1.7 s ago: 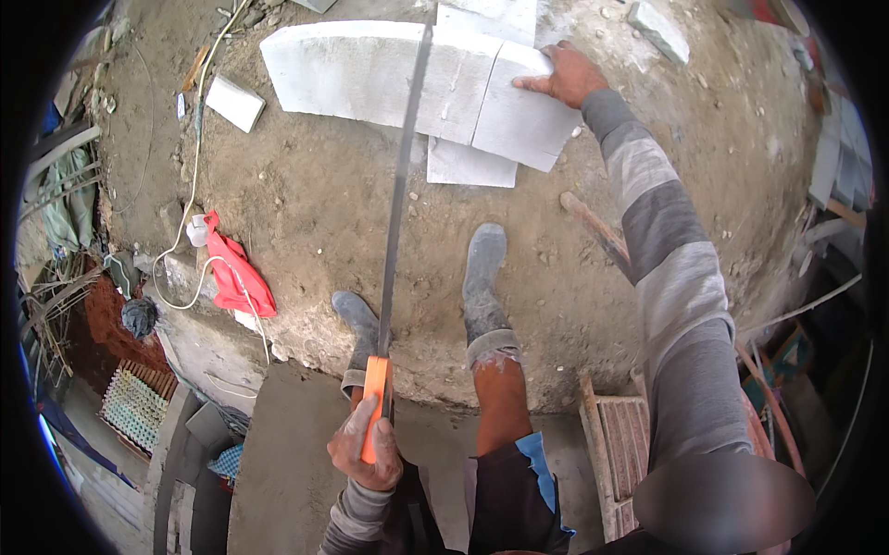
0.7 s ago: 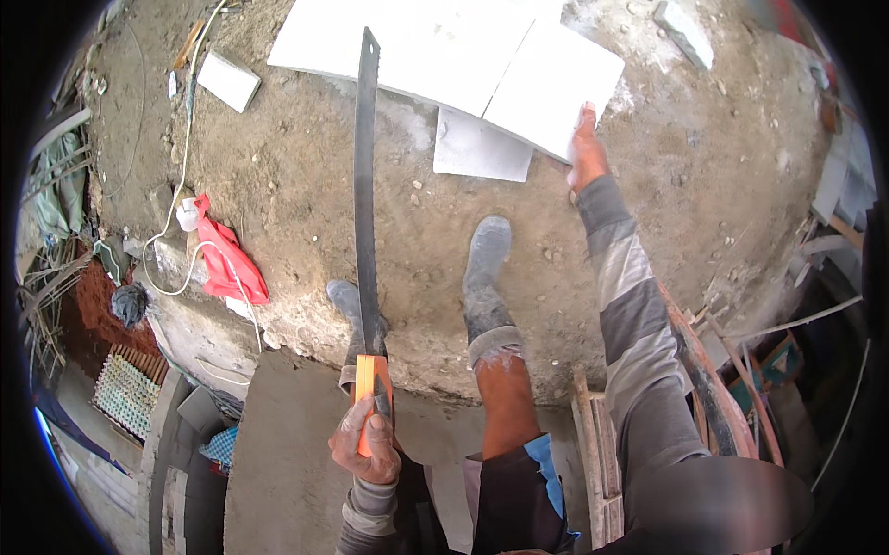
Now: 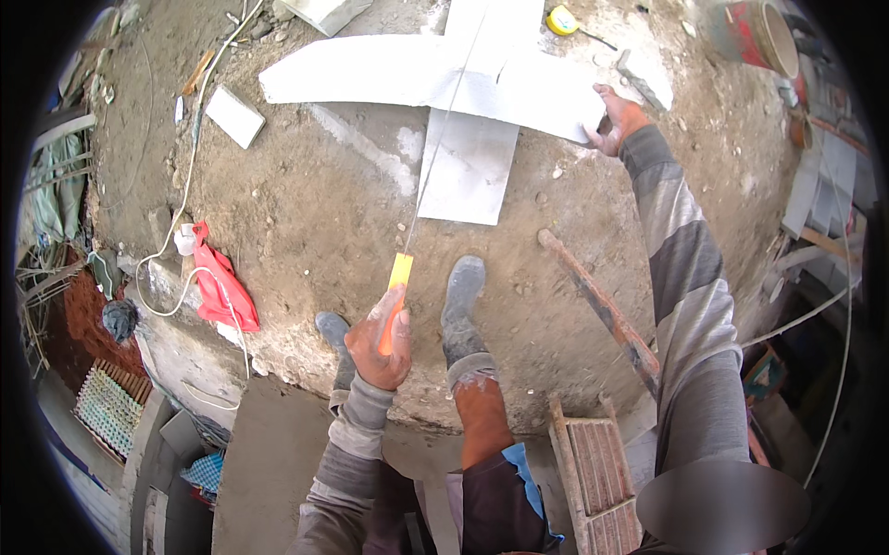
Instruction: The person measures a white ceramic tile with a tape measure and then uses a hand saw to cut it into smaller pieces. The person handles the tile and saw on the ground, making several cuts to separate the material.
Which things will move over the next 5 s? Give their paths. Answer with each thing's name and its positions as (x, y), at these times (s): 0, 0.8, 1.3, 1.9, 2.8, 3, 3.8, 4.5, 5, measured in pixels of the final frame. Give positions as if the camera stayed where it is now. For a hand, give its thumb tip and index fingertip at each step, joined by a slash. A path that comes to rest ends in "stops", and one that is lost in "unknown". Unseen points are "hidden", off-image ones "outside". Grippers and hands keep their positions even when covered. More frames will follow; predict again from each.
hand saw with orange handle: (425, 183) (473, 151) (467, 154) (475, 169) (470, 149) (470, 172) (481, 134) (480, 133) (339, 239)
long white block: (442, 76) (445, 37) (437, 37) (438, 37) (433, 40) (437, 37) (436, 43) (433, 45) (425, 44)
left hand: (400, 311)/(394, 287) (437, 273)/(423, 236) (432, 274)/(423, 240) (444, 290)/(433, 257) (440, 265)/(432, 237) (444, 285)/(438, 257) (460, 230)/(457, 209) (466, 226)/(461, 205) (366, 411)/(349, 390)
right hand: (593, 87)/(584, 103) (591, 45)/(613, 49) (568, 36)/(583, 31) (568, 37)/(587, 32) (547, 76)/(578, 33) (550, 75)/(582, 32) (549, 74)/(579, 42) (543, 69)/(573, 27) (549, 92)/(582, 51)

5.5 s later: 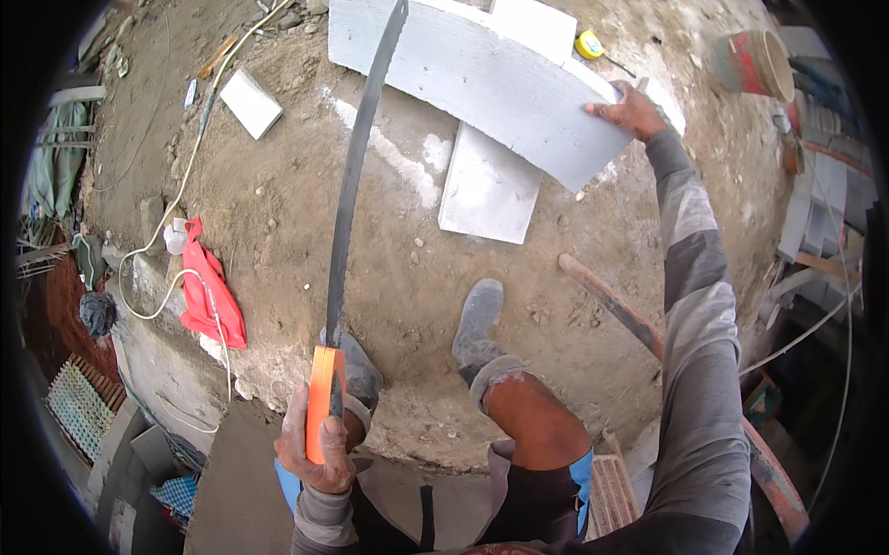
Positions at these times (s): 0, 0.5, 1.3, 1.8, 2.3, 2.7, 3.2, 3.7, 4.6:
hand saw with orange handle: (343, 229) (390, 187) (506, 135) (516, 140) (530, 153) (535, 146) (540, 136) (528, 158) (522, 165)
long white block: (479, 83) (483, 63) (470, 62) (467, 62) (474, 65) (475, 66) (473, 73) (473, 69) (471, 60)
left hand: (325, 423)/(300, 390) (351, 359)/(330, 334) (452, 217)/(453, 204) (461, 223)/(461, 212) (492, 230)/(486, 203) (500, 218)/(494, 192) (509, 208)/(499, 184) (494, 234)/(488, 208) (484, 237)/(477, 214)
right hand: (585, 107)/(614, 92) (599, 61)/(605, 78) (596, 97)/(585, 102) (593, 93)/(583, 101) (590, 98)/(575, 104) (586, 98)/(573, 106) (584, 102)/(568, 110) (583, 102)/(568, 110) (588, 94)/(572, 102)

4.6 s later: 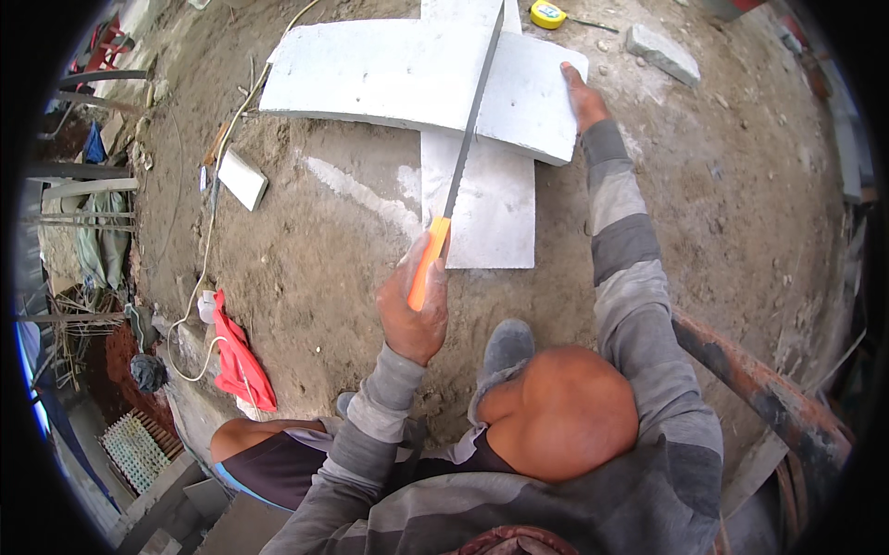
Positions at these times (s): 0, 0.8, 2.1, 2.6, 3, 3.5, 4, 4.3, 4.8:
hand saw with orange handle: (463, 155) (457, 169) (469, 106) (455, 173) (448, 173) (464, 146) (459, 197) (462, 192) (481, 101)
left hand: (435, 263)/(424, 235) (434, 280)/(423, 253) (454, 192)/(455, 180) (431, 274)/(436, 254) (432, 267)/(434, 250) (450, 231)/(451, 215) (445, 282)/(448, 263) (445, 282)/(447, 265) (464, 181)/(471, 170)

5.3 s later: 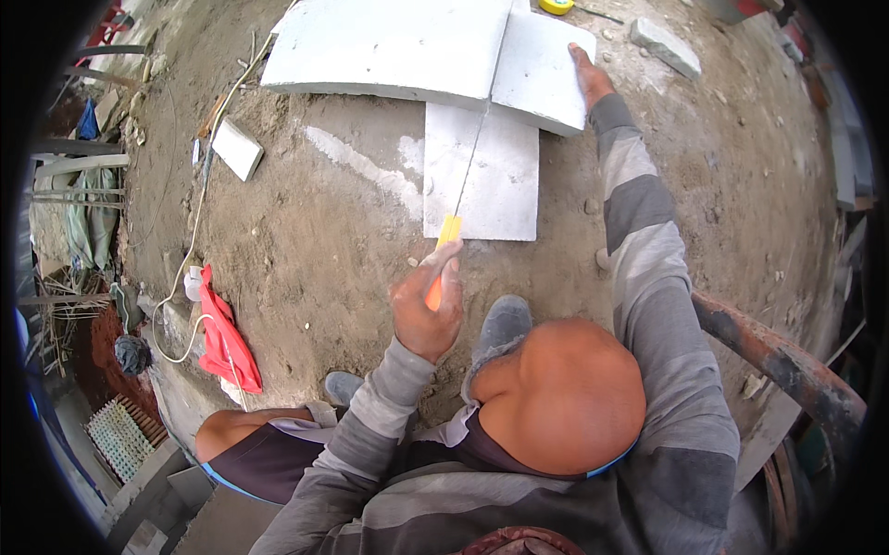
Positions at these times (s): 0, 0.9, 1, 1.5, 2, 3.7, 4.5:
hand saw with orange handle: (472, 160) (483, 117) (479, 120) (481, 121) (486, 131) (481, 131) (487, 110)
left hand: (454, 252)/(454, 232) (482, 209)/(481, 194) (469, 202)/(458, 178) (474, 245)/(467, 227) (468, 256)/(467, 251) (465, 252)/(459, 253) (469, 209)/(471, 198)

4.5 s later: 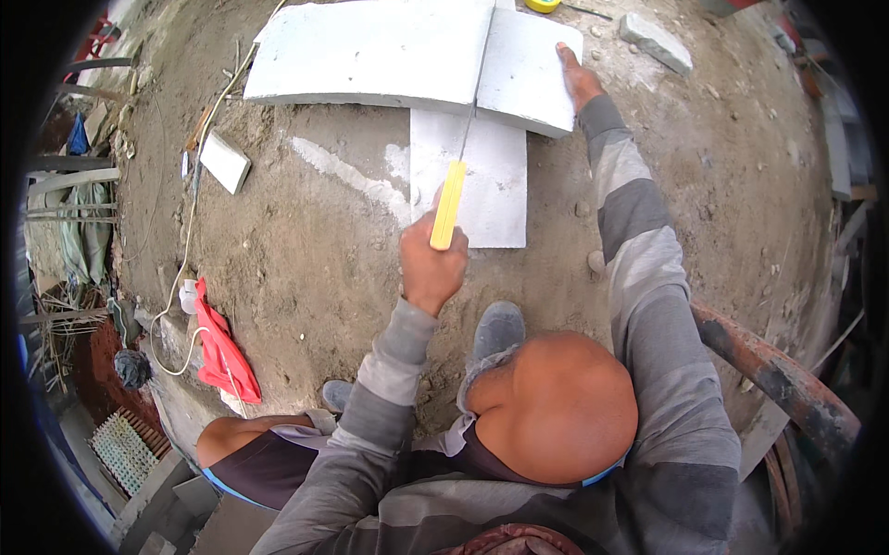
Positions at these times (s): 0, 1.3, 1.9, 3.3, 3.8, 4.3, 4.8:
hand saw with orange handle: (471, 118) (465, 129) (273, 225) (297, 221) (288, 212) (262, 175) (416, 132)
long white block: (414, 54) (403, 58) (328, 78) stops
short white block piece: hidden hidden (528, 86) (554, 112) (592, 161) (580, 165) (523, 204)
left hand: (456, 220)/(457, 209) (454, 238)/(448, 242) (332, 332)/(327, 330) (351, 314)/(323, 284) (336, 291)/(309, 279) (287, 287)/(272, 262) (374, 259)/(371, 223)
right hand: (555, 45)/(560, 65) (553, 39)/(551, 62) (559, 61)/(550, 78) (524, 165)/(592, 135) (600, 153)/(649, 118) (587, 179)/(625, 139) (539, 238)/(577, 175)

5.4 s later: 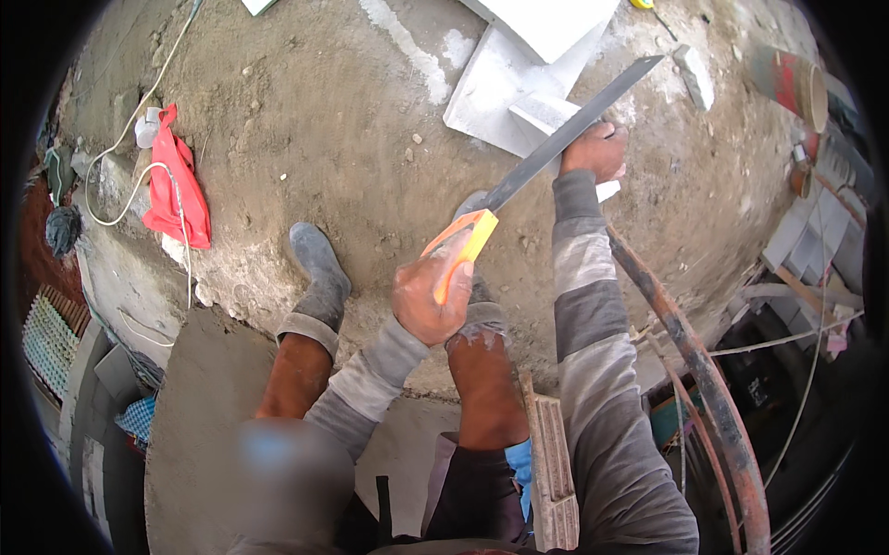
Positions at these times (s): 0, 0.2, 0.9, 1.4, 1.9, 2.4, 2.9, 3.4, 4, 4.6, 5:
hand saw with orange handle: (539, 158) (527, 177) (533, 144) (537, 141) (529, 142) (546, 145) (534, 119) (525, 102) (250, 323) (171, 283) (135, 223)
short white block piece: (567, 139) (563, 134) (558, 138) (556, 132) (556, 128) (558, 129) (563, 140) (562, 140) (578, 165) (621, 441) (546, 457)
left hand: (467, 270)/(465, 239) (452, 292)/(452, 258) (467, 247)/(468, 216) (470, 241)/(471, 210) (470, 224)/(470, 198) (481, 232)/(483, 201) (481, 185)/(479, 168) (467, 171)/(462, 157) (241, 396)/(232, 377) (142, 329)/(145, 326) (110, 228)/(118, 220)
right hand: (611, 121)/(598, 127) (612, 115)/(590, 123) (607, 121)/(602, 127) (610, 121)/(597, 127) (604, 122)/(602, 127) (611, 122)/(599, 124) (611, 125)/(606, 132) (606, 125)/(604, 134) (578, 185)/(625, 157) (640, 474)/(645, 429) (554, 475)/(538, 462)

